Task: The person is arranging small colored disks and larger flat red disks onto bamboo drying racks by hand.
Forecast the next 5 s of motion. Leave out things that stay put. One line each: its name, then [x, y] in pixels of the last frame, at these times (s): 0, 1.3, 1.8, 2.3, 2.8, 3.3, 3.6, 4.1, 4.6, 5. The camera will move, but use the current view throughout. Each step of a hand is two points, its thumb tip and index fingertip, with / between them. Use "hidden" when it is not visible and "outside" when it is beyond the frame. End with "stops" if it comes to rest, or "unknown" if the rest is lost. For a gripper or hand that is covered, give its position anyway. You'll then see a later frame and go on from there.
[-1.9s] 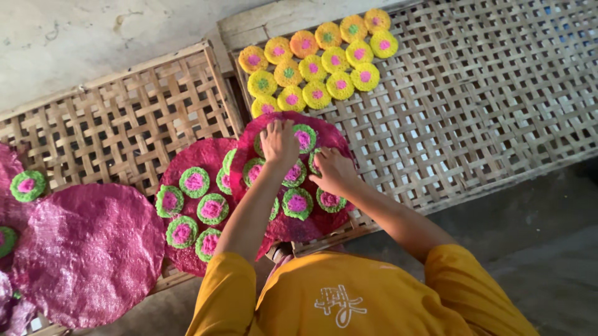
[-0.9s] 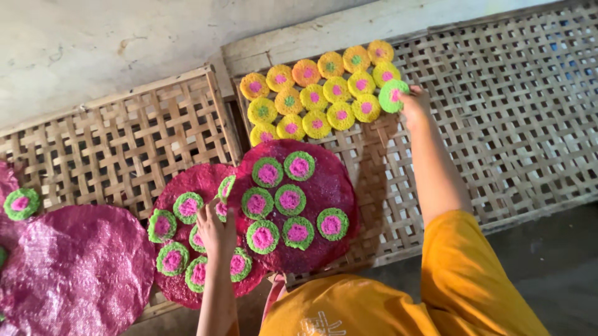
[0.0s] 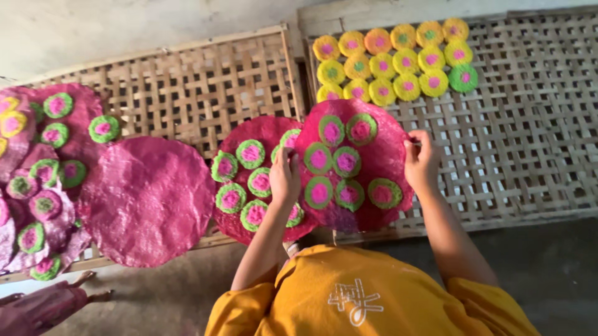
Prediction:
large dark red flat disk: [355, 165] [276, 182] [276, 182] [288, 174] [422, 156] [434, 146] [436, 156] [434, 151] [439, 146] [447, 139]
small green disk with pink center: [362, 129] [339, 111] [323, 110] stops
small green disk with pink center: [332, 131] [270, 144] [275, 142] [269, 141] [407, 121] [416, 113] [411, 110] [458, 32] [458, 25] [482, 24]
small green disk with pink center: [319, 159] [241, 171] [249, 169] [256, 167] [384, 147] [384, 147] [384, 147] [384, 147] [384, 147] [403, 139]
small green disk with pink center: [347, 161] [278, 176] [278, 176] [283, 171] [409, 146] stops
small green disk with pink center: [319, 192] [249, 202] [249, 202] [251, 199] [385, 179] [385, 179] [385, 179] [385, 179] [385, 179] [401, 172]
small green disk with pink center: [349, 194] [274, 208] [274, 208] [282, 206] [412, 180] stops
small green disk with pink center: [384, 193] [309, 210] [309, 210] [316, 207] [446, 175] stops
left hand: [293, 154]/[289, 149] [270, 142]/[257, 136] [266, 144]/[261, 134] [229, 184]/[218, 172] [256, 173]/[241, 166] [358, 151]/[351, 138] [381, 147]/[370, 127] [380, 143]/[371, 135] [384, 139]/[379, 135] [394, 130]/[393, 133]
right hand: [404, 140]/[408, 136] [348, 107]/[349, 103] [324, 141]/[338, 144] [329, 151]/[332, 148] [466, 136]/[494, 114] [413, 124]/[415, 121] [411, 106]/[408, 105] [456, 29]/[460, 23] [453, 26]/[459, 18] [435, 62]/[440, 59]

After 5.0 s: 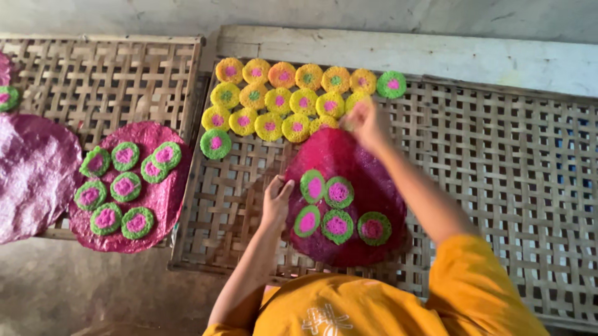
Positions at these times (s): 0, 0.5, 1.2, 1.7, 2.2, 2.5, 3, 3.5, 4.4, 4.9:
large dark red flat disk: [344, 198] [341, 192] [343, 190] [343, 186] [331, 193] [328, 189] [306, 181] [292, 191] [297, 182] [283, 190]
small green disk with pink center: [313, 187] [374, 153] [424, 86] [422, 91] stops
small green disk with pink center: [338, 192] [338, 192] [338, 192] [338, 192] [338, 192] [325, 185] [386, 146] [410, 110] [418, 114] [418, 114]
small green disk with pink center: [307, 221] [309, 220] [307, 212] [357, 189] [383, 111] stops
small green disk with pink center: [337, 226] [337, 226] [337, 226] [347, 216] [325, 221] [321, 219] [309, 216] [295, 219] [334, 204] [383, 136]
small green disk with pink center: [374, 229] [374, 229] [374, 229] [374, 229] [374, 229] [352, 224] [337, 213] [330, 213] [335, 224] [319, 217]
left hand: [293, 180]/[292, 183] [285, 180]/[286, 181] [284, 206]/[284, 201] [290, 196]/[290, 199] [289, 199]/[285, 194] [290, 193]/[300, 192] [262, 199]/[274, 192] [265, 229]/[266, 222] [277, 221]/[287, 209] [254, 232]/[255, 218]
right hand: [348, 115]/[355, 113] [385, 151]/[379, 150] [423, 88]/[444, 71] [360, 178]/[356, 170] [390, 108]/[396, 98] [349, 136]/[355, 137] [400, 144]/[398, 141] [412, 109]/[431, 94] [337, 206]/[332, 197] [386, 134]/[390, 132]

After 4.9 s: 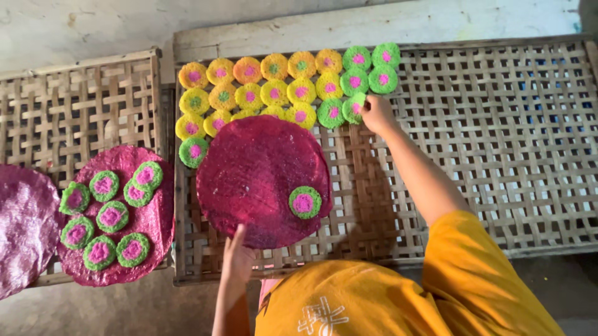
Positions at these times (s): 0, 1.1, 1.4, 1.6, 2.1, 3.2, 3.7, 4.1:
large dark red flat disk: [263, 181] [265, 168] [261, 175] [234, 183] outside outside stops
small green disk with pink center: [305, 202] [382, 105] [382, 103] [374, 104] [378, 108] stops
small green disk with pink center: [148, 175] [148, 175] [148, 175] [148, 175] [148, 175] [236, 144] [240, 152] [226, 175]
left hand: [242, 228]/[241, 214] [256, 216]/[253, 203] [243, 219]/[238, 211] [209, 224]/[184, 209] outside [166, 186]/[157, 179] [168, 187]/[156, 175] [141, 200]/[139, 185]
right hand: [358, 107]/[362, 103] [392, 98]/[388, 94] [383, 102]/[393, 90] [374, 104]/[387, 90] [255, 167]/[254, 159] [252, 134]/[255, 133] [251, 150]/[257, 131] [178, 196]/[172, 182]

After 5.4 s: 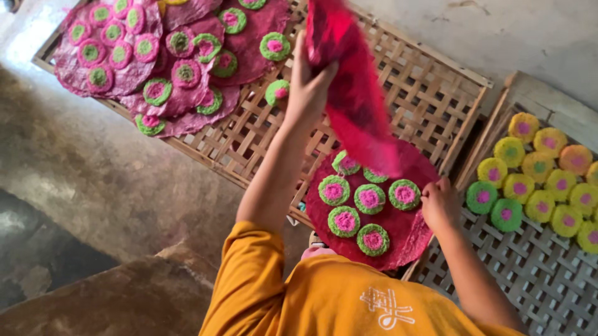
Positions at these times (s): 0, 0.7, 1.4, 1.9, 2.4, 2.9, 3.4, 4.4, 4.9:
large dark red flat disk: [348, 75] [374, 76] stops
large pink flat disk: [363, 98] [374, 92] stops
small green disk with pink center: [278, 92] [278, 92] [278, 92] [289, 93] [296, 104] [295, 103] [301, 98] [405, 165] [405, 165]
left hand: [333, 66]/[306, 27] [240, 100]/[225, 82] [205, 87]/[202, 90] [289, 100]/[277, 91] [294, 103]/[287, 97] [292, 96]/[286, 90] [305, 98]/[301, 95] [345, 104]/[349, 93] [239, 112]/[231, 99]

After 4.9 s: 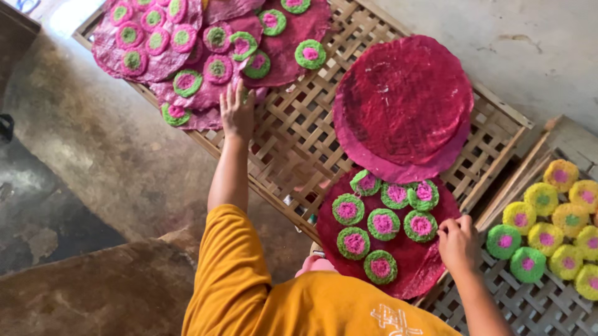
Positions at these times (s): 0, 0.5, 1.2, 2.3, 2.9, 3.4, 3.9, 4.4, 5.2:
large purple-pink flat disk: [211, 110] [213, 104] [245, 104] [368, 177] [373, 165] [436, 219] [433, 208] stops
small green disk with pink center: hidden hidden hidden [400, 187] [407, 173] [456, 246] [452, 243] [460, 209] [524, 232]
small green disk with pink center: hidden hidden hidden [403, 156] [411, 143] [486, 223] [484, 214] [484, 214] [461, 203]
small green disk with pink center: hidden hidden hidden [375, 140] [382, 130] [473, 195] [467, 188] stops
small green disk with pink center: hidden hidden [244, 91] [369, 172] [377, 160] [451, 223] [454, 219] stops
small green disk with pink center: hidden hidden [271, 87] [379, 215] [384, 201] [425, 261] [430, 253] stops
small green disk with pink center: hidden hidden hidden [340, 142] [346, 132] [439, 174] [424, 160] stops
small green disk with pink center: hidden hidden [205, 113] [322, 174] [326, 160] [403, 189] [393, 175] stops
small green disk with pink center: hidden hidden [232, 116] [347, 196] [352, 183] [409, 225] [405, 212] stops
small green disk with pink center: [176, 112] [176, 112] [209, 134] [315, 205] [319, 192] [376, 211] [371, 203] [366, 195] [366, 195]
left hand: [258, 106]/[252, 90] [250, 85]/[250, 83] [276, 109]/[277, 101] [275, 172]/[256, 158] [307, 161]/[299, 151] [346, 162]/[345, 152] [390, 192]/[396, 183] [421, 195]/[426, 185] [455, 200]/[452, 191]
right hand: [437, 233]/[442, 230] [438, 226]/[443, 222] [439, 227]/[443, 222] [450, 229]/[464, 220] [437, 180]/[444, 179] [482, 281]/[502, 281] [437, 258]/[446, 249] [476, 215]/[473, 210] [523, 231]/[548, 232]

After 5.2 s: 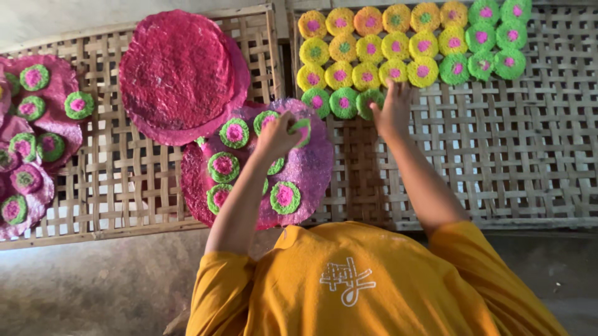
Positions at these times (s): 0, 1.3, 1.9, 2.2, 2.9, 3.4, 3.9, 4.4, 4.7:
small green disk with pink center: [299, 133] [390, 106] stops
small green disk with pink center: [268, 123] [260, 128] [410, 105] [412, 104] [401, 107] stops
small green disk with pink center: [272, 162] [272, 162] [272, 162] [275, 160] [431, 108] stops
small green disk with pink center: [285, 197] [285, 197] [285, 197] [285, 197] [285, 197] [280, 199] [301, 187] [457, 103] [456, 98]
left hand: [299, 132]/[294, 126] [266, 122]/[250, 113] [259, 160]/[252, 140] [264, 160]/[254, 155] [264, 188]/[258, 166] [262, 201]/[257, 190] [285, 199]/[280, 195] [242, 153]/[221, 139] [222, 133]/[198, 122]
right hand: [368, 103]/[382, 88] [340, 129]/[338, 121] [412, 102]/[414, 94] [413, 105]/[425, 90] [431, 110]/[434, 102] [433, 108]/[453, 90] [333, 188]/[322, 192] [444, 104]/[449, 100] [451, 101]/[462, 89]

